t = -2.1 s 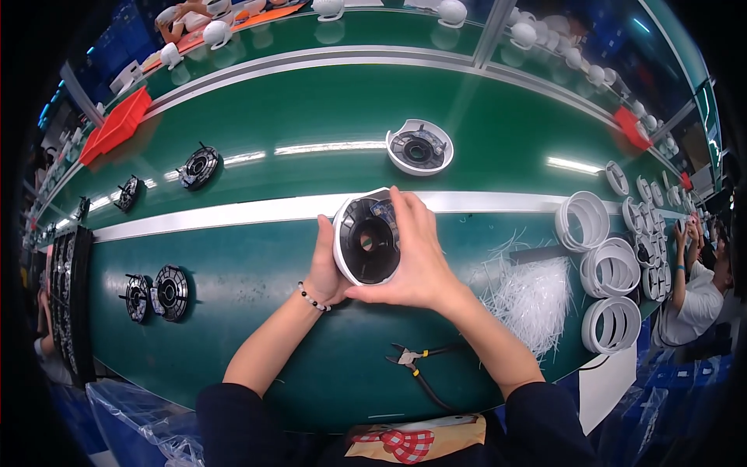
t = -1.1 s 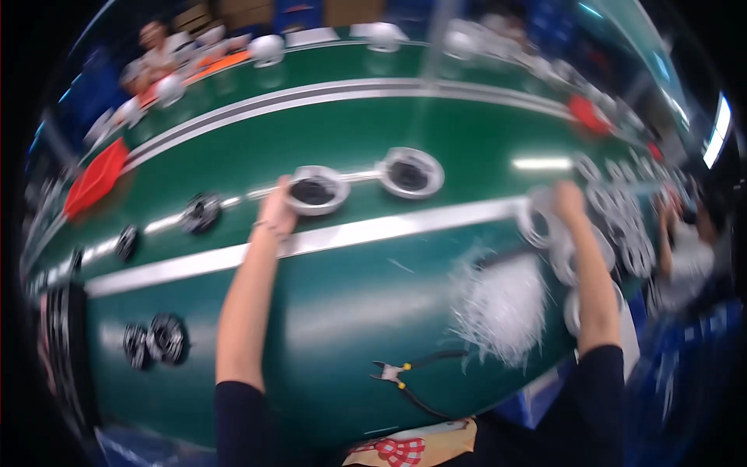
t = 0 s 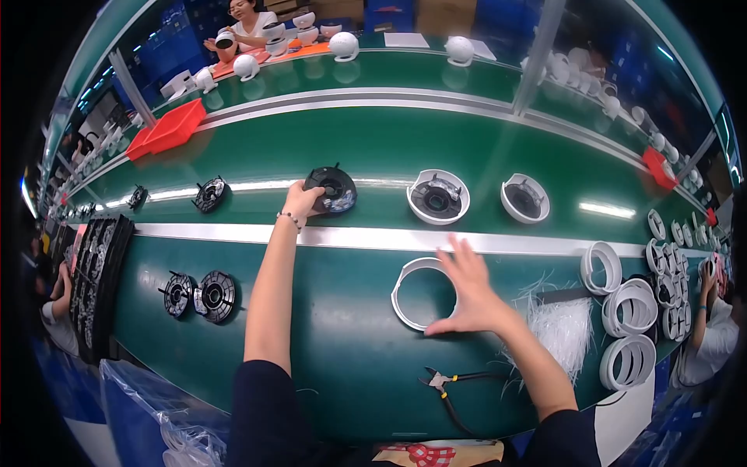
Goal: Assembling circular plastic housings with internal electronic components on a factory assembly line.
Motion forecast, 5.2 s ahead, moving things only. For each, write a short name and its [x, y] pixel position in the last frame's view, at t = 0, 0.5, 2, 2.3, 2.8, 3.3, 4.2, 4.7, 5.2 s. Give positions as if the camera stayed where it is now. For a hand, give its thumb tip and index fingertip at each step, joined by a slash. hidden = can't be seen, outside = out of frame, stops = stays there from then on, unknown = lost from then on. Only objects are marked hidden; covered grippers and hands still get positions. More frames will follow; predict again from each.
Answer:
white plastic housing ring: [427, 294] [441, 231] [431, 240] [450, 244] [474, 229] [455, 182] stops
black round circuit module: [329, 190] [414, 214] [446, 241] [467, 244] [484, 232] [454, 183] stops
white plastic housing ring: [603, 266] [603, 266] [603, 266] [603, 266] [603, 266] [594, 265] [444, 293] [437, 284] [403, 240]
black round circuit module: [210, 194] [210, 194] [210, 194] [210, 194] [210, 194] [210, 194] [348, 216] [370, 236] [373, 245]
left hand: [324, 187]/[319, 182] [395, 235]/[373, 197] [361, 215]/[416, 220] [386, 225]/[417, 217] [373, 202]/[395, 198] [342, 161]/[333, 151] [326, 212]/[323, 197] [350, 233]/[346, 204] [372, 259]/[370, 213]
right hand: [435, 324]/[446, 251] [426, 242]/[460, 209] [392, 277]/[444, 207] [385, 274]/[445, 216] [396, 252]/[449, 214] [601, 252]/[599, 237] [482, 291]/[478, 262] [435, 317]/[456, 239] [389, 273]/[440, 209]

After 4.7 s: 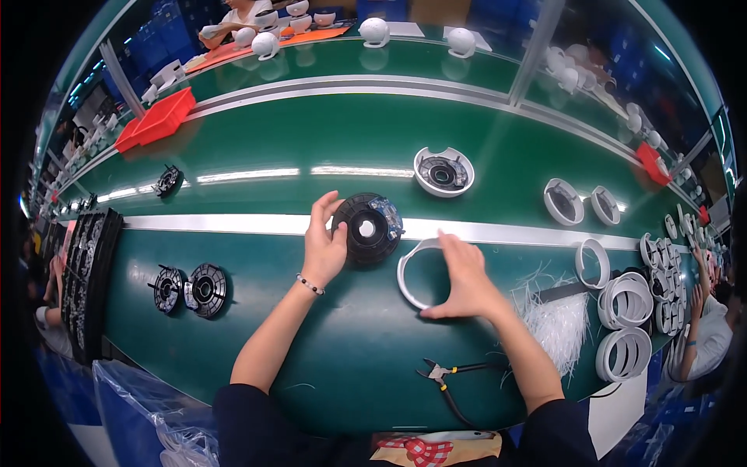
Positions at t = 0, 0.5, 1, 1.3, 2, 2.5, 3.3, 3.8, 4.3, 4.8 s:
white plastic housing ring: [432, 276] [401, 230] [375, 239] [367, 242] [362, 243] [365, 245] [360, 171] [502, 180] stops
black round circuit module: [366, 228] [385, 234] [368, 244] [366, 243] [361, 244] [365, 247] [358, 171] [501, 181] stops
white plastic housing ring: [592, 264] [592, 264] [592, 264] [592, 264] [592, 264] [592, 264] [592, 264] [596, 239] [409, 306] [421, 310]
black round circuit module: [207, 290] [207, 290] [207, 290] [207, 290] [207, 290] [207, 290] [207, 290] [207, 290] [258, 254] [339, 222]
left hand: [342, 223]/[337, 194] [365, 250]/[363, 202] [334, 221]/[370, 212] [320, 215]/[371, 209] [325, 210]/[371, 209] [319, 213]/[376, 213] [327, 152]/[339, 150] [217, 210]/[223, 189] [249, 247]/[244, 241] [337, 237]/[330, 218]
right hand: [430, 308]/[451, 229] [383, 265]/[435, 199] [361, 280]/[411, 197] [356, 286]/[401, 200] [364, 289]/[386, 198] [358, 290]/[395, 203] [554, 231]/[563, 222] [595, 253]/[602, 248] [461, 302]/[453, 296] [413, 349]/[406, 266]

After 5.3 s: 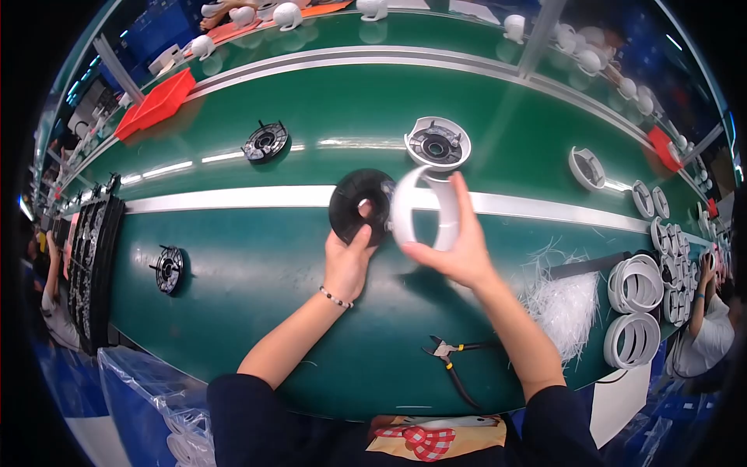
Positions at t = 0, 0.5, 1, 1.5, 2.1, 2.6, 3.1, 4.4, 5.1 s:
white plastic housing ring: [425, 212] [379, 241] [383, 242] [397, 237] [385, 245] [399, 250] [263, 141] [380, 142] [380, 142]
black round circuit module: [364, 208] [381, 241] [388, 242] [392, 240] [389, 246] [428, 252] [263, 143] [380, 144] [380, 144]
white plastic housing ring: [638, 281] [638, 281] [638, 281] [638, 281] [638, 281] [638, 281] [638, 281] [631, 274] [553, 222]
black round circuit module: [266, 142] [266, 142] [266, 142] [266, 142] [266, 142] [266, 142] [266, 142] [432, 198] [420, 220]
left hand: [368, 227]/[364, 205] [333, 207]/[383, 205] [331, 212]/[390, 208] [331, 211]/[391, 207] [325, 217]/[391, 211] [317, 210]/[360, 198] [235, 139]/[243, 136] [365, 167]/[379, 160] [365, 222]/[377, 202]
right hand: [403, 255]/[456, 179] [375, 288]/[405, 185] [382, 293]/[401, 189] [384, 280]/[431, 185] [378, 288]/[414, 193] [342, 298]/[365, 192] [599, 253]/[610, 234] [648, 265]/[649, 261] [575, 241]/[601, 188]

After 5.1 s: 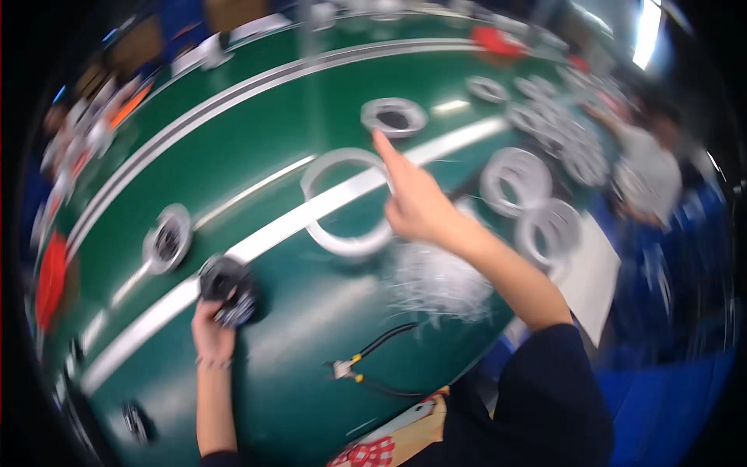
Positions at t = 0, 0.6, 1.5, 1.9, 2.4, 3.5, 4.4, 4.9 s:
white plastic housing ring: [348, 202] [289, 299] [218, 308] [203, 334] [210, 320] [266, 303] [266, 297] [264, 297]
black round circuit module: [228, 290] [221, 307] [208, 307] [209, 335] [217, 315] [256, 307] stops
left hand: [217, 305]/[218, 279] [226, 322]/[209, 295] [229, 319]/[208, 296] [183, 325]/[218, 294] [195, 316]/[215, 289] [213, 303]/[228, 270] [209, 293]/[218, 264] [184, 313]/[193, 281]
right hand: [398, 196]/[384, 130] [330, 324]/[277, 249] [244, 337]/[251, 248] [243, 365]/[224, 267] [241, 363]/[217, 277] [254, 348]/[218, 260] [243, 338]/[228, 244] [236, 349]/[220, 253]

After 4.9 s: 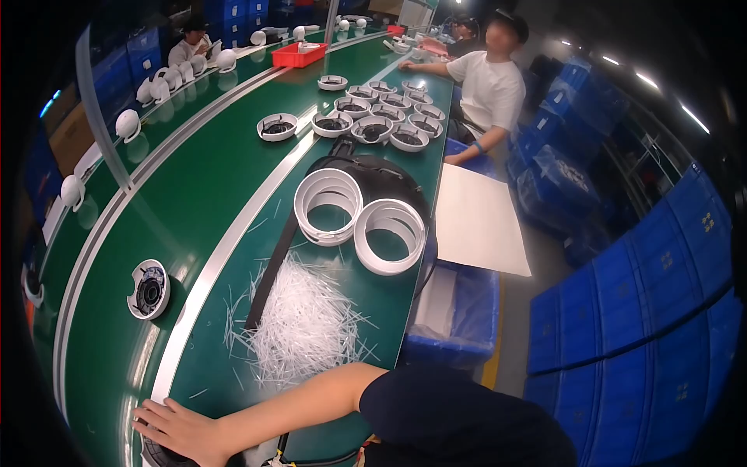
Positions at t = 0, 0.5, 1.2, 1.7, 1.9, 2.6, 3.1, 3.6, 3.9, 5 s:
white plastic housing ring: [167, 446] [164, 459] [168, 454] [174, 441] [170, 446] [104, 408] [138, 286] stops
black round circuit module: [168, 449] [166, 461] [169, 453] [144, 438] [134, 432] [105, 410] [140, 286] stops
white plastic housing ring: [328, 202] [328, 202] [328, 202] [328, 202] [328, 202] [328, 202] [352, 171] [203, 381] [209, 443] [161, 461]
black round circuit module: hidden hidden hidden hidden hidden hidden hidden [121, 460] outside hidden
left hand: [157, 466]/[148, 437] outside/[148, 436] outside/[152, 428] [157, 464]/[148, 424] [153, 461]/[144, 435] [109, 411]/[107, 395] [105, 440]/[100, 437] [127, 448]/[121, 448] [152, 458]/[139, 460] [151, 466]/[151, 432]
right hand: outside/[140, 415] outside/[134, 417] outside/[133, 424] outside/[141, 424] outside/[138, 421] [264, 279]/[245, 253] [351, 137]/[348, 133] [209, 357]/[194, 348] [222, 443]/[158, 385] outside/[130, 417]

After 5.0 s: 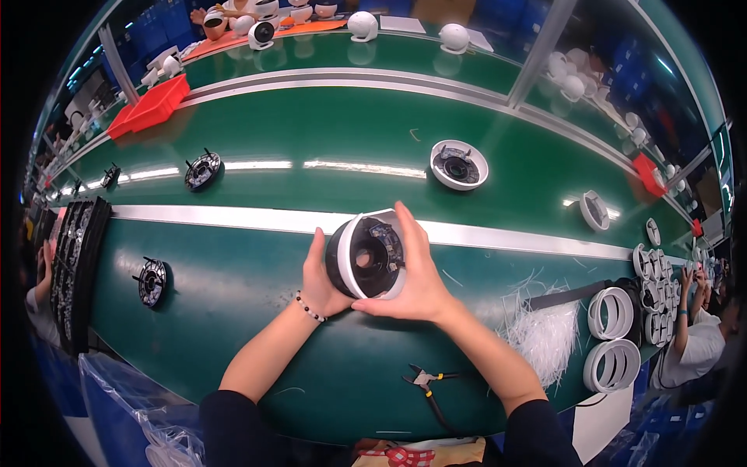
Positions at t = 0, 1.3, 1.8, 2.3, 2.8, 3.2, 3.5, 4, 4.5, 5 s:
white plastic housing ring: [372, 256] [359, 273] [405, 216] [380, 171] stops
black round circuit module: [364, 257] [356, 276] [410, 220] [379, 172] stops
white plastic housing ring: [614, 313] [614, 313] [614, 313] [611, 319] [608, 316] [615, 315] [662, 272] [409, 299] [396, 247] [372, 276]
black round circuit module: [203, 170] [203, 170] [203, 170] [203, 170] [271, 169] [273, 166] [288, 148] [338, 209] [376, 244] [376, 274]
left hand: [321, 228]/[372, 225] [325, 233]/[378, 237] [333, 191]/[361, 186] [313, 151]/[307, 144] [264, 164]/[250, 158] [270, 158]/[262, 148] [279, 156]/[280, 143] [331, 230]/[319, 198] [367, 264]/[355, 221] [337, 238]/[380, 238]
right hand: [363, 301]/[406, 204] [359, 311]/[388, 221] [408, 298]/[439, 213] [617, 286]/[618, 285] [613, 292]/[620, 282] [629, 298]/[637, 293] [648, 290]/[656, 278] [414, 339]/[413, 288] [386, 284]/[425, 207] [365, 329]/[387, 214]

